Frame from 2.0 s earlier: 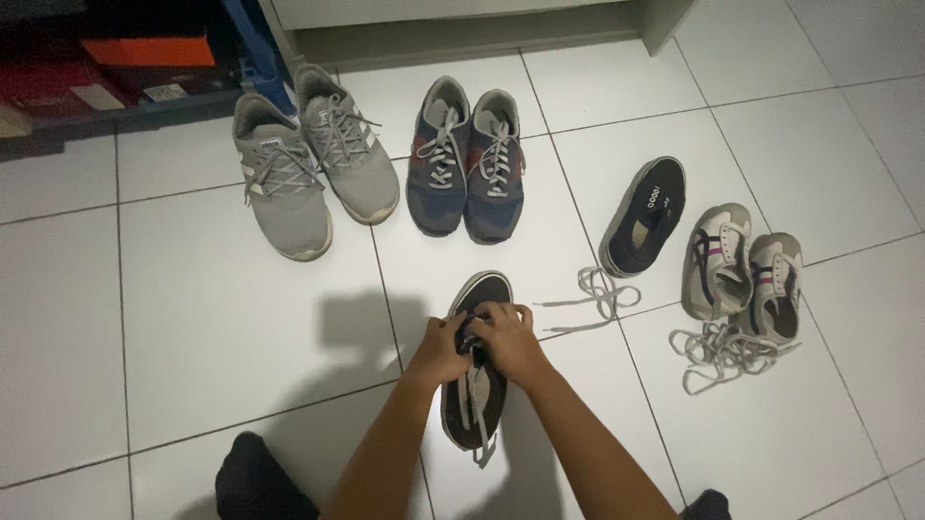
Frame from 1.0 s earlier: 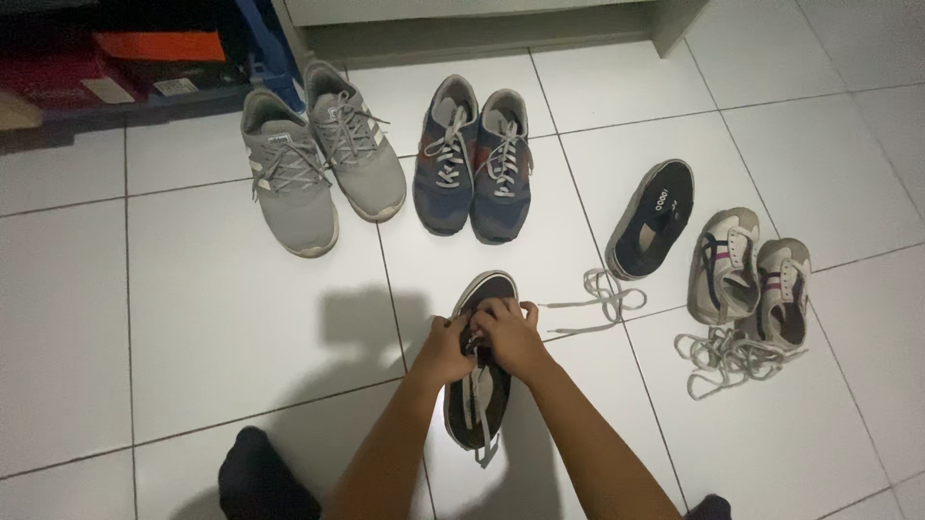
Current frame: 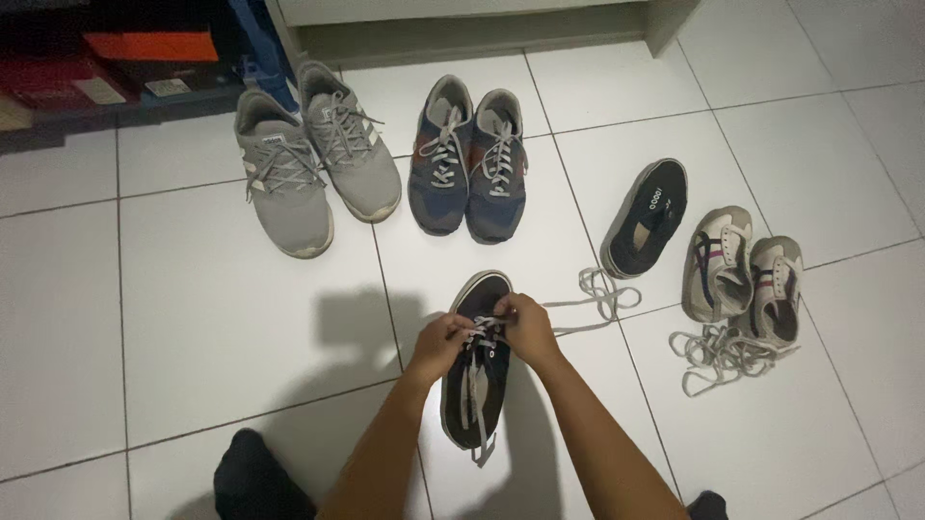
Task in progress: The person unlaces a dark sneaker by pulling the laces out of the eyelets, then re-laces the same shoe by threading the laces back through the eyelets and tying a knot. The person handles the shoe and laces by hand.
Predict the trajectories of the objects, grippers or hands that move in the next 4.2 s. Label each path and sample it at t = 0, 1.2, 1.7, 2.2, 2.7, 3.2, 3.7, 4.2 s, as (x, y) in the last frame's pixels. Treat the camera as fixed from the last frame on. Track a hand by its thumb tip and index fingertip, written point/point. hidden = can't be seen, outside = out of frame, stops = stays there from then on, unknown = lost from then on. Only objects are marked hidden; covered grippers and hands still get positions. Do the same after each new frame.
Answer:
left hand: (466, 332)/(469, 328) (434, 295)/(442, 306) (434, 303)/(442, 314) (473, 358)/(457, 331) (467, 366)/(460, 358) (463, 356)/(454, 358) (459, 342)/(451, 349) (467, 349)/(452, 346)
right hand: (508, 322)/(501, 312) (531, 331)/(521, 315) (525, 331)/(520, 324) (491, 374)/(489, 367) (517, 376)/(506, 360) (520, 429)/(520, 427) (562, 424)/(561, 421) (534, 410)/(530, 404)

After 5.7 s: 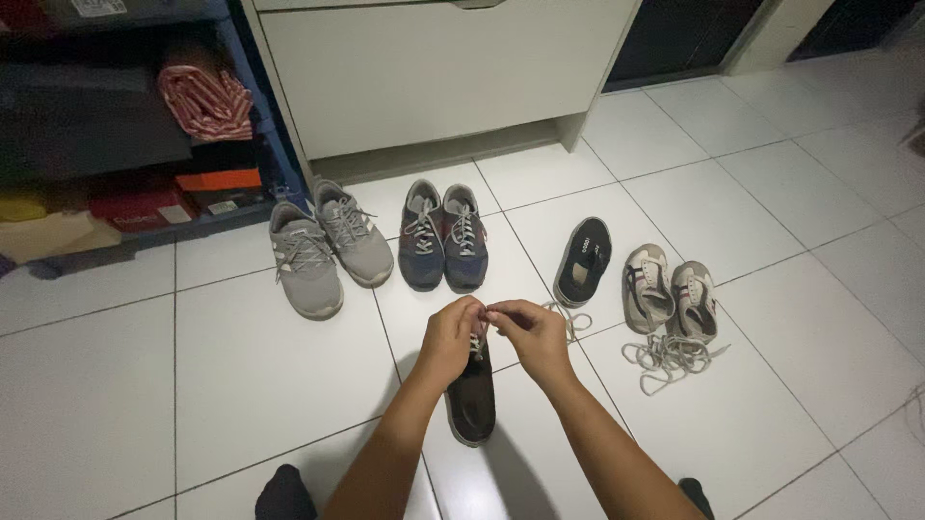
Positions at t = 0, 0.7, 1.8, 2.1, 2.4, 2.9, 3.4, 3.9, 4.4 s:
light grey shoelace: (477, 335) (463, 353) stops
left hand: (476, 304)/(483, 317) (460, 335)/(470, 350) (453, 359)/(451, 330) (455, 360)/(453, 330) (454, 367)/(458, 346) (457, 384)/(460, 377) (455, 353)/(452, 345) (466, 358)/(463, 354) (470, 360)/(470, 362)
right hand: (492, 315)/(489, 310) (503, 365)/(499, 368) (472, 339)/(473, 335) (467, 340)/(468, 333) (483, 358)/(484, 345) (481, 358)/(482, 349) (470, 355)/(480, 349) (475, 345)/(476, 348) (475, 346)/(478, 343)

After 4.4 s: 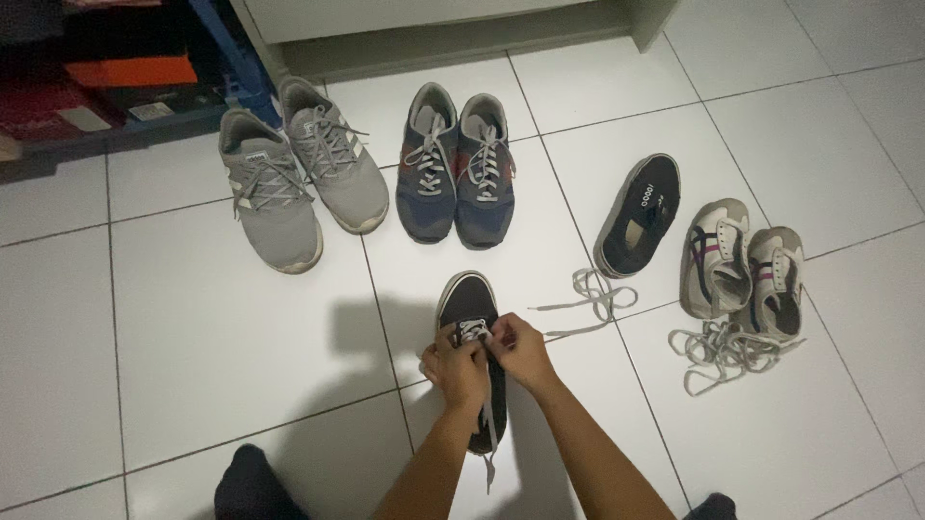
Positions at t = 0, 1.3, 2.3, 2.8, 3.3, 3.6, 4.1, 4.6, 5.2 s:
left hand: (483, 353)/(482, 354) (481, 379)/(477, 371) (474, 403)/(460, 404) (490, 423)/(486, 424) (498, 415)/(486, 424) (474, 385)/(467, 383) (475, 377)/(471, 376) (492, 361)/(484, 358) (486, 350)/(483, 356)
right hand: (491, 340)/(495, 335) (492, 371)/(507, 354) (486, 389)/(476, 384) (487, 369)/(504, 351) (509, 366)/(509, 367) (498, 371)/(512, 362) (513, 349)/(512, 363) (619, 371)/(621, 379) (625, 353)/(619, 355)

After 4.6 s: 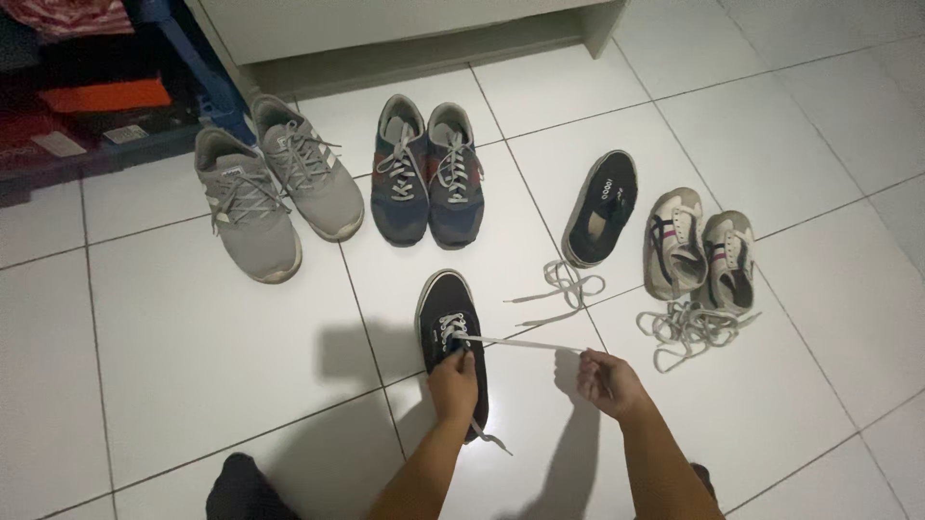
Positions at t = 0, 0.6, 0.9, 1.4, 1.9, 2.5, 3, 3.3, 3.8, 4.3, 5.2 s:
left hand: (470, 351)/(463, 349) (463, 341)/(461, 348) (466, 345)/(464, 350) (467, 343)/(464, 352) (469, 354)/(468, 352) (453, 361)/(450, 358) (419, 384)/(420, 379) (444, 405)/(441, 403) (477, 442)/(479, 431) (458, 380)/(448, 383) (406, 345)/(403, 341)
right hand: (589, 352)/(592, 359) (594, 335)/(589, 338) (493, 344)/(492, 334) (479, 341)/(480, 339) (475, 336)/(473, 335) (480, 333)/(476, 340) (487, 332)/(480, 338) (487, 344)/(482, 348) (467, 364)/(482, 348) (477, 367)/(480, 358) (476, 369)/(473, 366)

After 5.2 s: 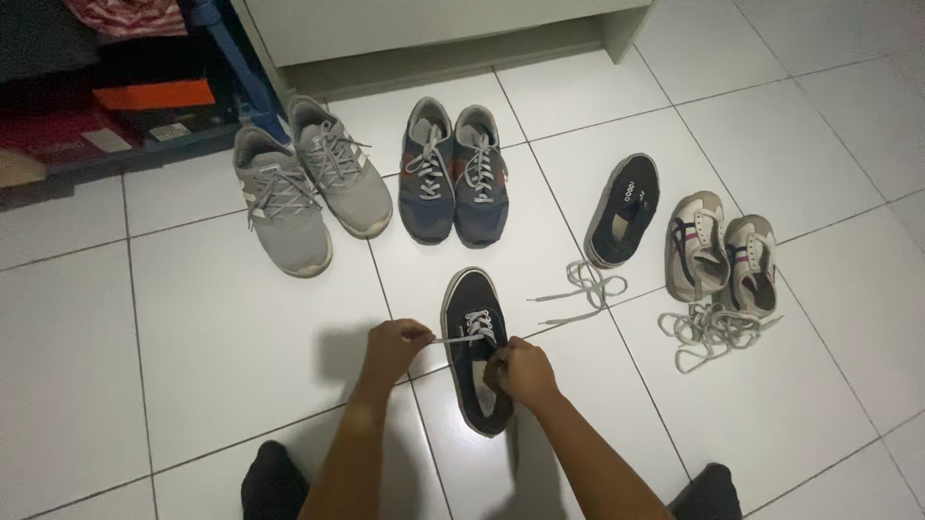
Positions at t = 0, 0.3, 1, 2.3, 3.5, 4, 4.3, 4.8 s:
black canvas sneaker: (477, 352) (480, 353) (478, 352) (480, 354) (475, 353) (480, 354) (478, 339) (480, 329)
left hand: (431, 336)/(428, 332) (385, 351)/(382, 369) (407, 325)/(423, 330) (468, 344)/(465, 337) (459, 345)/(460, 332) (471, 363)/(451, 346) (456, 369)/(463, 330) (459, 359)/(441, 316)
right hand: (498, 361)/(495, 359) (486, 364)/(486, 350) (483, 359)/(480, 349) (481, 353)/(482, 351) (561, 358)/(574, 372) (499, 362)/(515, 350) (495, 359)/(503, 351) (492, 343)/(493, 332)

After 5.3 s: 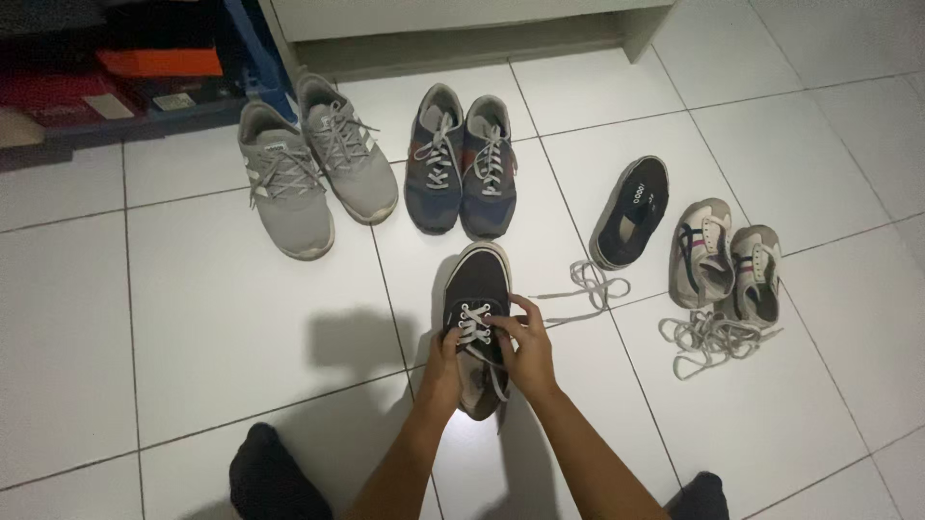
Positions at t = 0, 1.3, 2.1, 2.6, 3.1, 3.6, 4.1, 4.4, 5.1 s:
black canvas sneaker: (477, 331) (482, 328) (480, 330) (487, 335) (488, 343) stops
light grey shoelace: (476, 326) (480, 320) (479, 323) (488, 326) (489, 331) (492, 330) stops
left hand: (451, 337)/(453, 335) (452, 368)/(465, 323) (454, 360)/(466, 325) (457, 360)/(477, 333) (464, 356)/(466, 334) (462, 358)/(480, 331) (474, 345)/(461, 344) (475, 355)/(488, 335) (480, 358)/(494, 337)
right hand: (497, 333)/(489, 317) (499, 343)/(502, 327) (490, 351)/(503, 328) (497, 349)/(505, 323) (500, 356)/(507, 331) (503, 360)/(514, 343) (518, 348)/(523, 340) (521, 349)/(523, 340) (519, 357)/(520, 342)

